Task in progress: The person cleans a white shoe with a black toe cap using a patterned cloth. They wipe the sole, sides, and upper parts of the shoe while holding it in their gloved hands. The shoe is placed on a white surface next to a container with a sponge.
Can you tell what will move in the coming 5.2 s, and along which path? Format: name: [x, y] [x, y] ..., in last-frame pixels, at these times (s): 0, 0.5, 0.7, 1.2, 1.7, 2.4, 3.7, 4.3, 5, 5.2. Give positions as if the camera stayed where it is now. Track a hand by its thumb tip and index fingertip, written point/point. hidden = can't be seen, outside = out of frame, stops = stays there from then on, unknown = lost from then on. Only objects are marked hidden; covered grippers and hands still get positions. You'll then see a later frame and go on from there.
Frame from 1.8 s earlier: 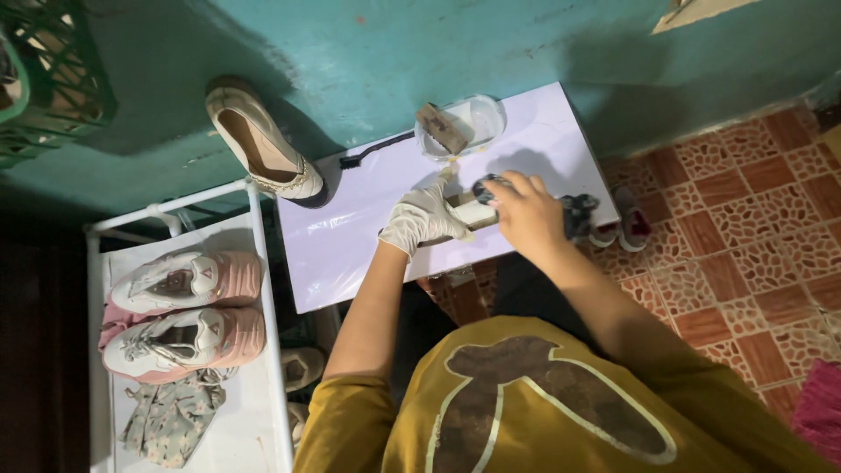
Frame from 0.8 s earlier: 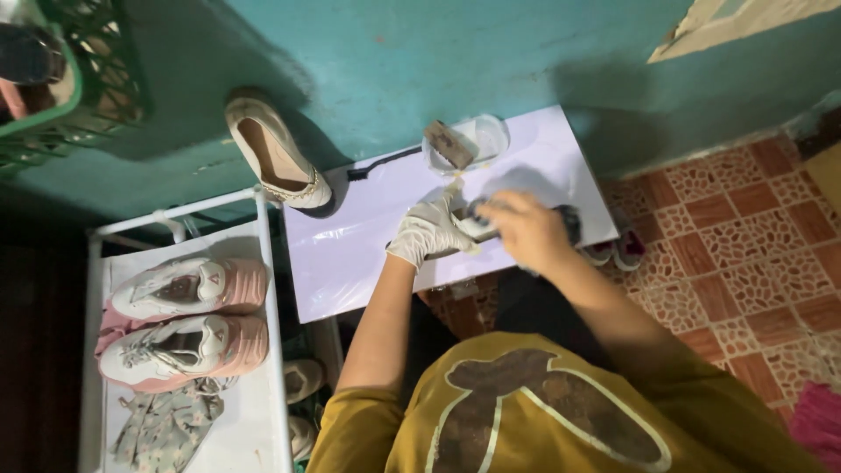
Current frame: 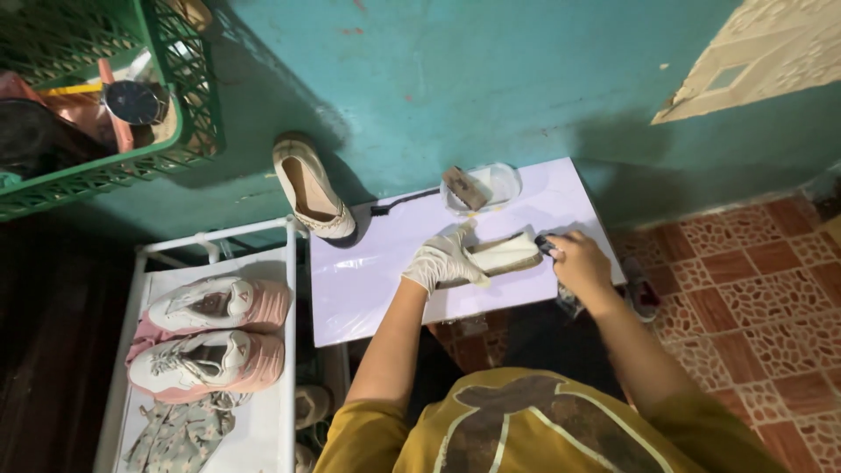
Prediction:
white flat shoe with black toe cap: [484, 259] [479, 258] [482, 258] [490, 264] [455, 264] [454, 268] [449, 267] stops
dark patterned cloth: [562, 273] [524, 268] [531, 272] [554, 288] [559, 280] [554, 283] [531, 271] [525, 301] [489, 265] [498, 256]
left hand: [487, 289]/[471, 227] [485, 285]/[473, 227] [486, 284]/[475, 227] [501, 293]/[485, 228] [491, 286]/[475, 216] [502, 263]/[500, 252] [451, 313]/[418, 232] [459, 307]/[430, 259] stops
right hand: [554, 248]/[544, 236] [518, 260]/[508, 244] [528, 263]/[520, 243] [544, 249]/[543, 239] [546, 239]/[542, 227] [527, 261]/[519, 250] [513, 236]/[509, 217] [483, 282]/[475, 280] [474, 279]/[466, 247] [463, 281]/[446, 263]

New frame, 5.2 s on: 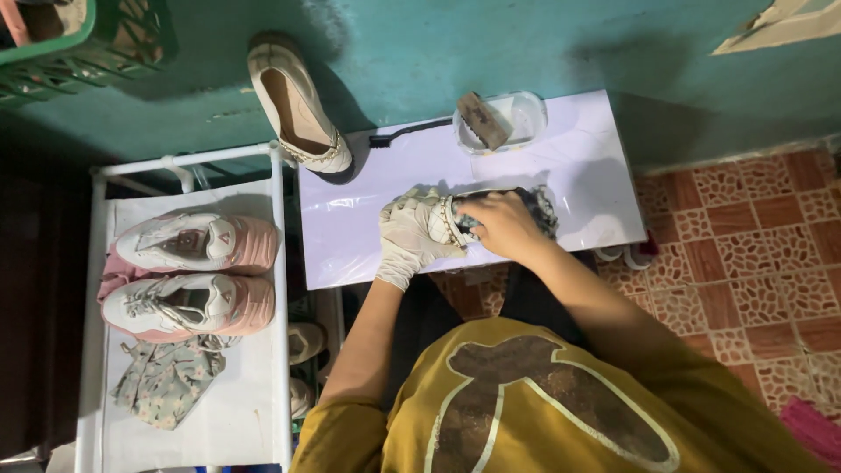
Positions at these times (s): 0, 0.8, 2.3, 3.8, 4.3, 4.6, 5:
dark patterned cloth: [515, 208] [494, 205] [486, 210] [479, 207] [474, 212] [517, 201] [509, 192]
left hand: [465, 259]/[439, 204] [468, 259]/[440, 199] [468, 261]/[438, 189] [468, 256]/[435, 182] [469, 259]/[435, 182] [471, 262]/[435, 181] [505, 230]/[515, 208]
right hand: [472, 233]/[456, 212] [492, 230]/[477, 207] [508, 204]/[511, 211] [459, 216]/[457, 202] [494, 217]/[479, 215] [536, 219]/[541, 158] [513, 216]/[509, 223]

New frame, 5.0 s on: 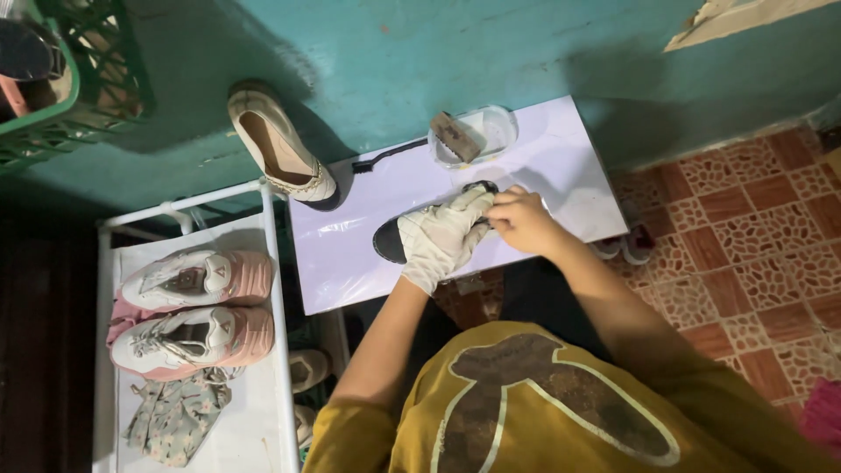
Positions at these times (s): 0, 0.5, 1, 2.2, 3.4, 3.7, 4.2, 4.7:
white flat shoe with black toe cap: [442, 227] [446, 226] [445, 229] [449, 227] [442, 230] [447, 229] [448, 231] [460, 232]
dark patterned cloth: [484, 197] [491, 210] [501, 215] [467, 223] [485, 220] [556, 169] [524, 205] [571, 190]
left hand: [484, 233]/[490, 211] [488, 211]/[488, 191] [496, 222]/[499, 211] [463, 273]/[425, 188] [465, 266]/[423, 196] [467, 265]/[425, 193] [470, 263]/[427, 197] [467, 267]/[445, 231]
right hand: [492, 220]/[489, 226] [494, 241]/[498, 194] [492, 237]/[499, 192] [473, 224]/[472, 211] [467, 212]/[467, 205] [539, 151]/[536, 135] [517, 187]/[517, 177] [586, 167]/[578, 166]

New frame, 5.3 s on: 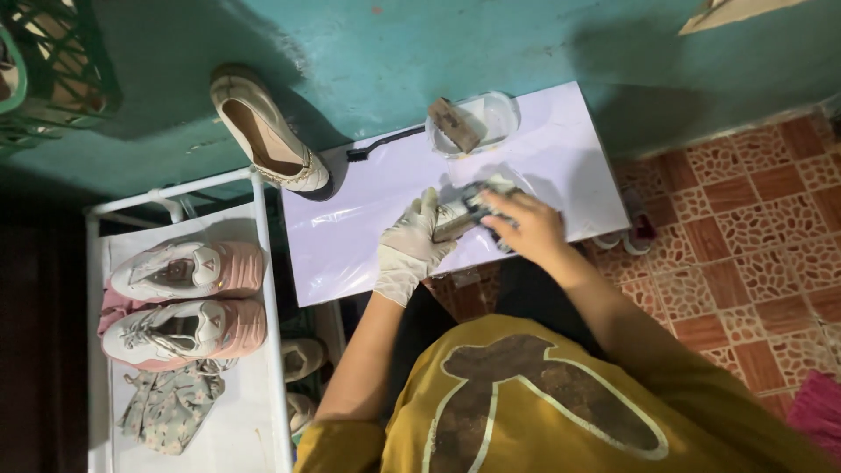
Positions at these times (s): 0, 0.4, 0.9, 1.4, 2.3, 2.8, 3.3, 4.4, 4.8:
white flat shoe with black toe cap: [453, 218] [454, 215] [453, 217] [456, 221] [437, 215] [433, 225] [447, 237] [490, 257] [466, 231]
dark patterned cloth: [489, 210] [469, 217] [501, 209] [517, 213] [500, 217] [457, 221] [460, 235] [514, 254] [502, 260]
left hand: [455, 250]/[435, 190] [454, 248]/[431, 187] [455, 253]/[430, 191] [460, 260]/[439, 187] [441, 216]/[400, 159] [472, 266]/[436, 166] [424, 214]/[449, 185] [451, 224]/[466, 180] [434, 224]/[457, 182]
right hand: [484, 218]/[483, 195] [468, 227]/[465, 205] [497, 213]/[502, 188] [510, 202]/[518, 176] [497, 191]/[502, 174] [462, 228]/[458, 199] [480, 251]/[464, 216] [505, 198]/[496, 192] [495, 221]/[490, 213]

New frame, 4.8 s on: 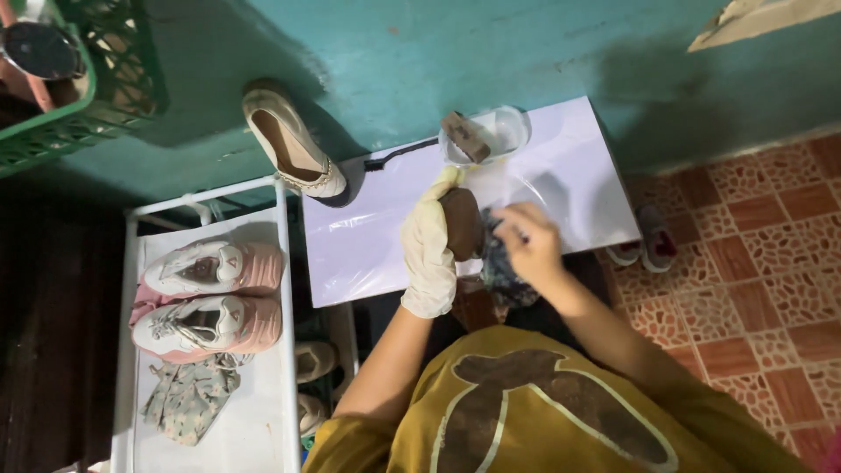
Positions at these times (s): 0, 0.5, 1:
white flat shoe with black toe cap: [463, 226] [454, 232] [446, 239]
dark patterned cloth: [502, 260] [490, 246] [457, 229]
left hand: [432, 217]/[455, 180] [415, 224]/[440, 185] [430, 216]/[446, 184]
right hand: [496, 223]/[491, 214] [479, 216]/[476, 205] [457, 229]/[446, 213]

